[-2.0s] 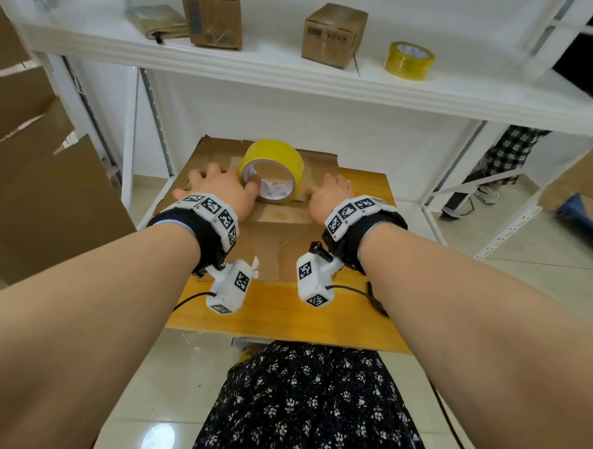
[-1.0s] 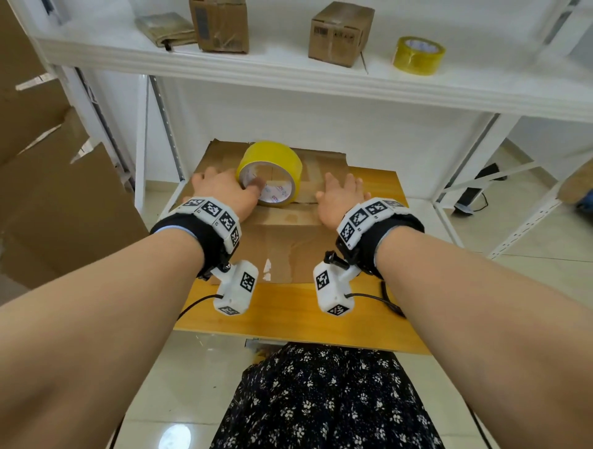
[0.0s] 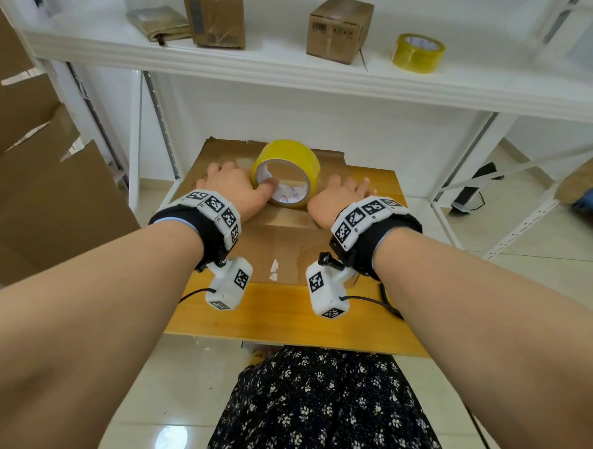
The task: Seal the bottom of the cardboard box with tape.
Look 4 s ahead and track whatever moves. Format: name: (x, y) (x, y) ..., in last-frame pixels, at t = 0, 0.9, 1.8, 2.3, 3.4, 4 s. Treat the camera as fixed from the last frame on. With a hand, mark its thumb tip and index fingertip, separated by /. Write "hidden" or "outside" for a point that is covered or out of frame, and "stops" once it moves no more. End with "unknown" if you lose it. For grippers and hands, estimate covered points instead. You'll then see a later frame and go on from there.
yellow tape roll: (286, 172) (262, 171) (249, 169) (253, 169) (243, 171) (230, 174)
large brown cardboard box: (283, 222) (280, 222) (271, 222) (268, 221) stops
left hand: (273, 181)/(246, 188) (238, 172)/(235, 190) (234, 171)/(225, 190) (232, 175)/(234, 191) (232, 174)/(227, 194) (211, 177)/(210, 188)
right hand: (324, 201)/(335, 184) (321, 192)/(335, 181) (306, 185)/(319, 183) (301, 192)/(315, 174) (289, 192)/(296, 171) (304, 186)/(301, 162)

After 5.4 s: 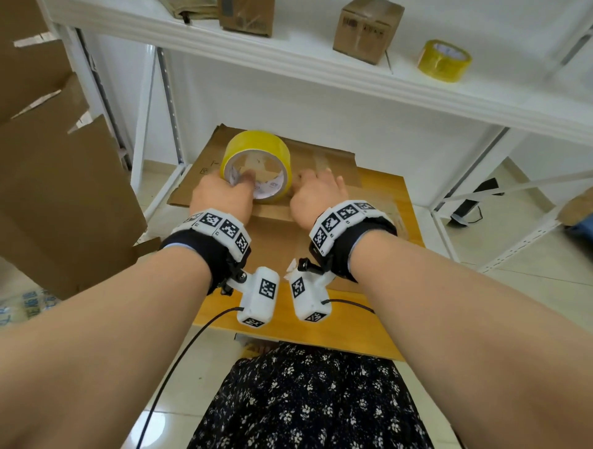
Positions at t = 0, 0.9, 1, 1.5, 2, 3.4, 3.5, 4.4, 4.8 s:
yellow tape roll: (257, 166) (222, 161) (222, 161) (224, 159) (226, 159) (232, 156) (229, 156) (225, 157) (220, 156)
left hand: (251, 170)/(244, 192) (216, 143)/(219, 177) (223, 149)/(224, 184) (224, 161)/(179, 164) (212, 151)/(197, 178) (280, 178)/(251, 196) (278, 177)/(248, 199) (267, 181)/(242, 192) (271, 176)/(234, 189)
right hand: (304, 197)/(304, 177) (301, 182)/(301, 174) (301, 183)/(300, 175) (301, 183)/(302, 175) (301, 181)/(302, 177) (302, 181)/(301, 175) (301, 179)/(301, 173) (285, 182)/(303, 175) (280, 178)/(286, 174)

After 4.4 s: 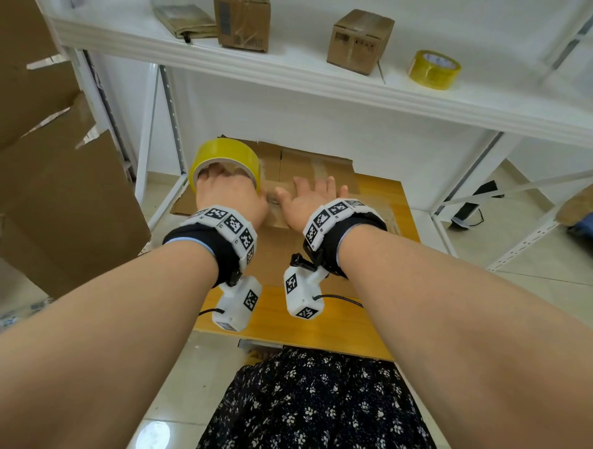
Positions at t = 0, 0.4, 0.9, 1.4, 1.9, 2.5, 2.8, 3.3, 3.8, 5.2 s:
yellow tape roll: (225, 168) (220, 166) (214, 166) (191, 181) (185, 184) (192, 198) (193, 203) (196, 206) (195, 208) (302, 101)
large brown cardboard box: (278, 218) (270, 220) (272, 220) (274, 218) (276, 220) (275, 219) (268, 222) (263, 225) (263, 228) (287, 212)
left hand: (266, 189)/(242, 200) (270, 184)/(234, 198) (258, 184)/(233, 207) (235, 176)/(221, 207) (224, 179)/(213, 187) (224, 186)/(200, 178) (225, 188)/(202, 182) (226, 190)/(222, 205) (227, 188)/(228, 209) (343, 137)/(310, 136)
right hand: (283, 189)/(301, 182) (279, 186)/(284, 182) (278, 186)/(282, 180) (278, 187)/(282, 180) (273, 183)/(281, 179) (281, 186)/(283, 186) (256, 190)/(276, 177) (233, 189)/(259, 176) (210, 233)/(231, 174) (349, 151)/(346, 129)

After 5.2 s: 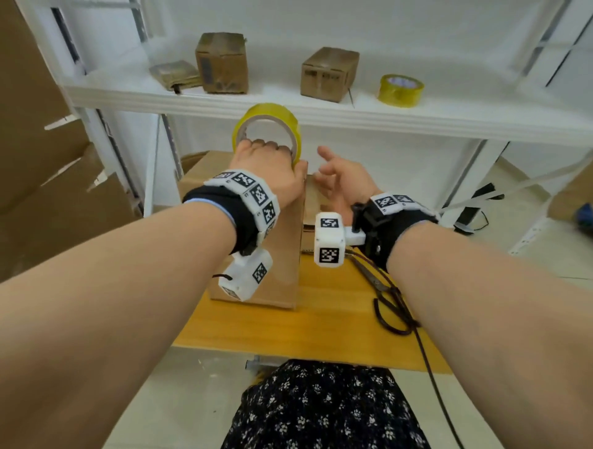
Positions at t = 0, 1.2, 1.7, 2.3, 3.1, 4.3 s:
yellow tape roll: (267, 135) (249, 138) (225, 137) (214, 130) (171, 133) (171, 137)
large brown cardboard box: (266, 231) (254, 236) (248, 235) (244, 228) (234, 231) (241, 234)
left hand: (305, 161)/(280, 163) (297, 173)/(269, 149) (266, 168)/(232, 166) (262, 138)/(226, 176) (216, 143)/(171, 95) (211, 158)/(190, 155)
right hand: (314, 173)/(314, 153) (303, 169)/(297, 162) (303, 162)/(300, 154) (293, 156)/(294, 162) (291, 157)/(295, 163) (249, 177)/(283, 178)

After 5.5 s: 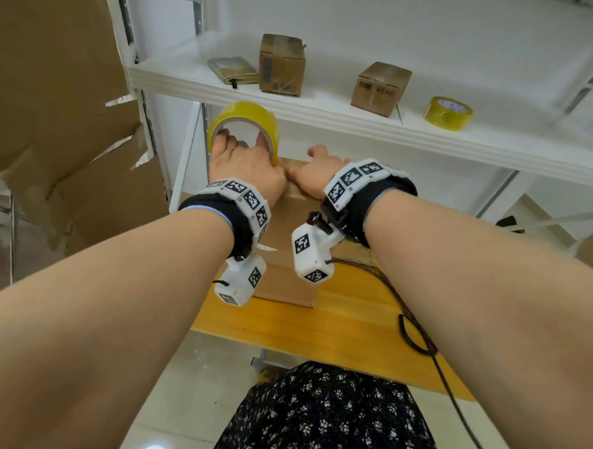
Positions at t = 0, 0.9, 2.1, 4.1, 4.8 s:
yellow tape roll: (243, 133) (259, 133) (288, 134) (274, 138) (277, 142)
large brown cardboard box: (283, 233) (304, 231) (320, 232) (332, 230) (338, 233)
black-handled scissors: (410, 319) (410, 319) (410, 319) (413, 301) (450, 178)
left hand: (277, 166)/(262, 142) (296, 156)/(264, 138) (331, 141)/(304, 175) (313, 156)/(292, 168) (325, 151)/(292, 168)
right hand: (284, 167)/(311, 153) (312, 175)/(308, 158) (331, 171)/(328, 169) (406, 311)/(405, 309) (422, 174)/(446, 186)

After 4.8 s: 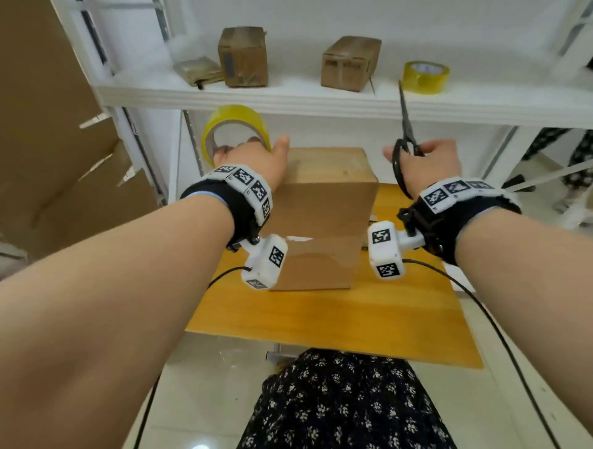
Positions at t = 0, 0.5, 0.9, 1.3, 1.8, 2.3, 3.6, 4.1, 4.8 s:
yellow tape roll: (235, 136) (228, 132) (227, 131) (223, 138) (221, 137) (217, 138) (317, 48) (432, 171) (402, 182)
large brown cardboard box: (313, 218) (307, 220) (295, 221) (290, 224) (286, 224) (288, 222) (315, 204) stops
black-handled scissors: (407, 144) (342, 148) (317, 163) (293, 165) (286, 164) (291, 163) (418, 208) (444, 260) (417, 290)
left hand: (283, 137)/(257, 160) (266, 118)/(248, 147) (269, 126)/(253, 140) (262, 144)/(252, 151) (262, 145)/(249, 154) (253, 143)/(246, 152) (369, 59)/(350, 88) (489, 176)/(474, 194) (442, 186)/(430, 198)
right hand: (387, 144)/(417, 154) (314, 175)/(357, 130) (326, 177)/(324, 133) (314, 164)/(306, 140) (309, 165)/(299, 145) (316, 170)/(313, 139) (401, 214)/(407, 224) (433, 253)/(443, 261) (424, 218)/(424, 225)

